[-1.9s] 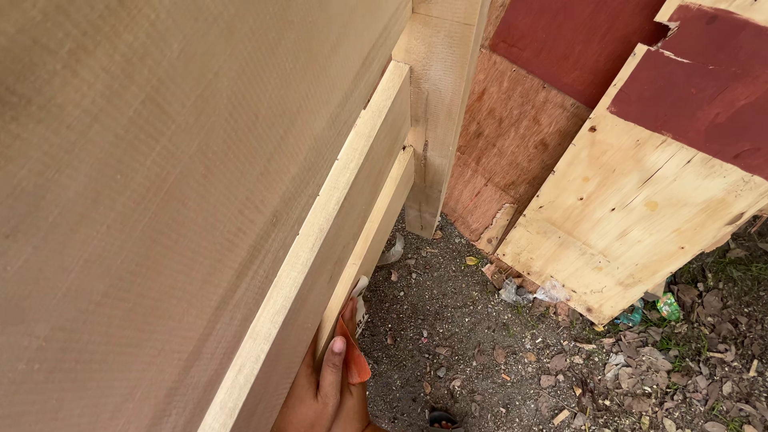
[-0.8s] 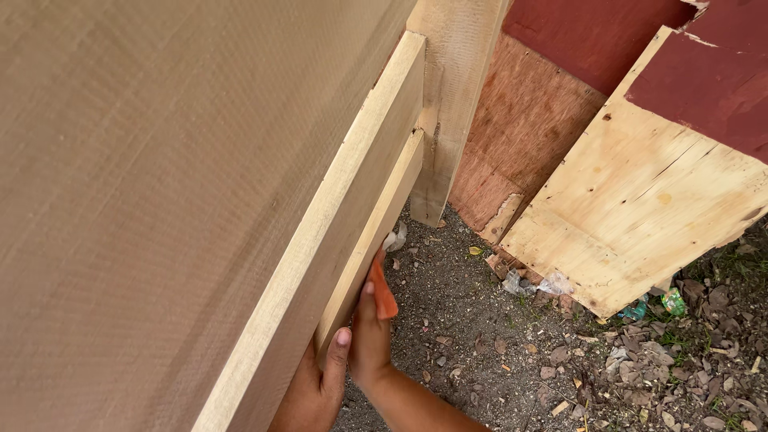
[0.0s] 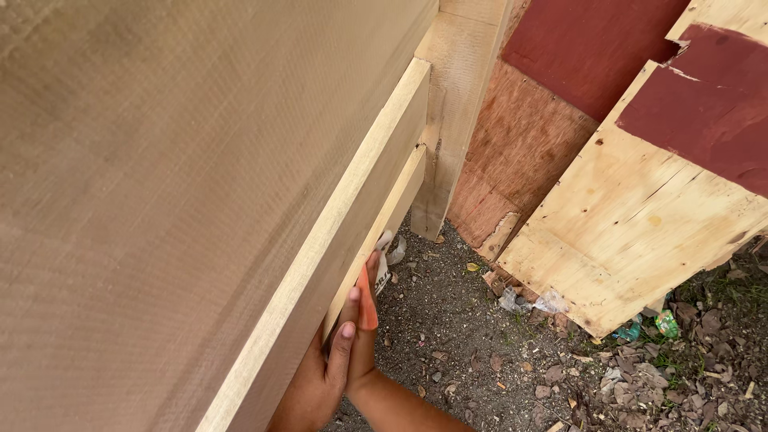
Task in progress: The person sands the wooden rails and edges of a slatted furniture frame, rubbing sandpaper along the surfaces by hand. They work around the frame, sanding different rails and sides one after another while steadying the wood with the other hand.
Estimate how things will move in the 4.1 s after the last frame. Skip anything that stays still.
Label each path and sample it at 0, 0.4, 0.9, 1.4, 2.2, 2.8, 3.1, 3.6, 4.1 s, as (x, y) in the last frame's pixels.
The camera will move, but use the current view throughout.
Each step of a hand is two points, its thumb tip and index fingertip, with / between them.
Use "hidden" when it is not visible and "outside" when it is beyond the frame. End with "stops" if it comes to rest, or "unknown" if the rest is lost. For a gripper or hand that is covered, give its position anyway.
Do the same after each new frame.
folded orange and white sandpaper: (372, 283) (431, 193) (303, 407) outside outside (415, 120) (349, 226) (344, 239) (383, 194)
left hand: (352, 320)/(330, 299) (362, 321)/(330, 287) outside outside outside (364, 286)/(319, 210) (378, 267)/(332, 203) (381, 267)/(333, 202) (368, 263)/(321, 208)
right hand: (360, 280)/(370, 242) (364, 212)/(374, 178) outside/(230, 420) outside outside/(200, 406) (395, 119)/(408, 83) (344, 213)/(360, 163) (309, 256)/(338, 199) (342, 199)/(355, 151)

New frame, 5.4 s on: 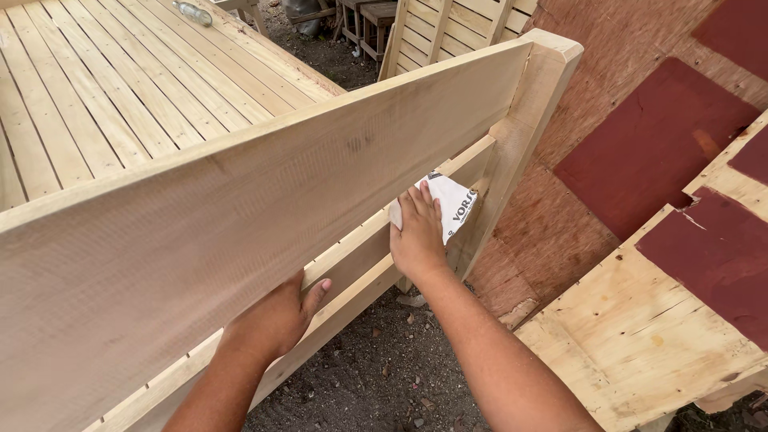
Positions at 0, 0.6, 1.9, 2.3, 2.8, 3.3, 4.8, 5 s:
folded orange and white sandpaper: (442, 205) (194, 361) (402, 240) (437, 214) (467, 178) (279, 315) (170, 392) (204, 364)
left hand: (326, 282)/(298, 286) (120, 399)/(119, 402) (344, 240)/(325, 257) (347, 235)/(328, 250) (383, 332)/(381, 304) (252, 390)/(218, 375) (193, 356)/(161, 396) (237, 325)/(202, 340)
right hand: (394, 219)/(402, 191) (155, 418)/(125, 370) (387, 237)/(411, 214) (420, 214)/(438, 199) (453, 177)/(461, 165) (220, 382)/(249, 322) (271, 273)/(274, 262) (256, 264)/(252, 261)

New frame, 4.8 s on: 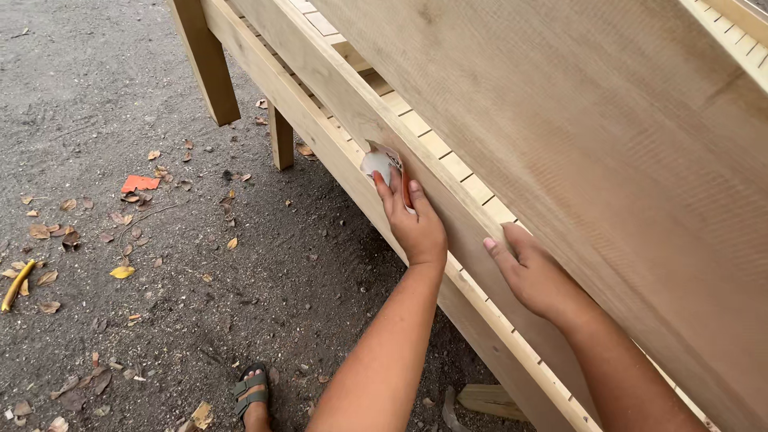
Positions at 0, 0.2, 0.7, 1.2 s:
folded orange and white sandpaper: (386, 172) (406, 192) (404, 183) (460, 249)
left hand: (413, 183)/(384, 166) (438, 214)/(426, 188) (424, 193)/(410, 167) (486, 271)/(476, 235)
right hand: (489, 241)/(499, 245) (498, 226)/(498, 225) (498, 229)/(497, 227) (496, 231)/(491, 233)

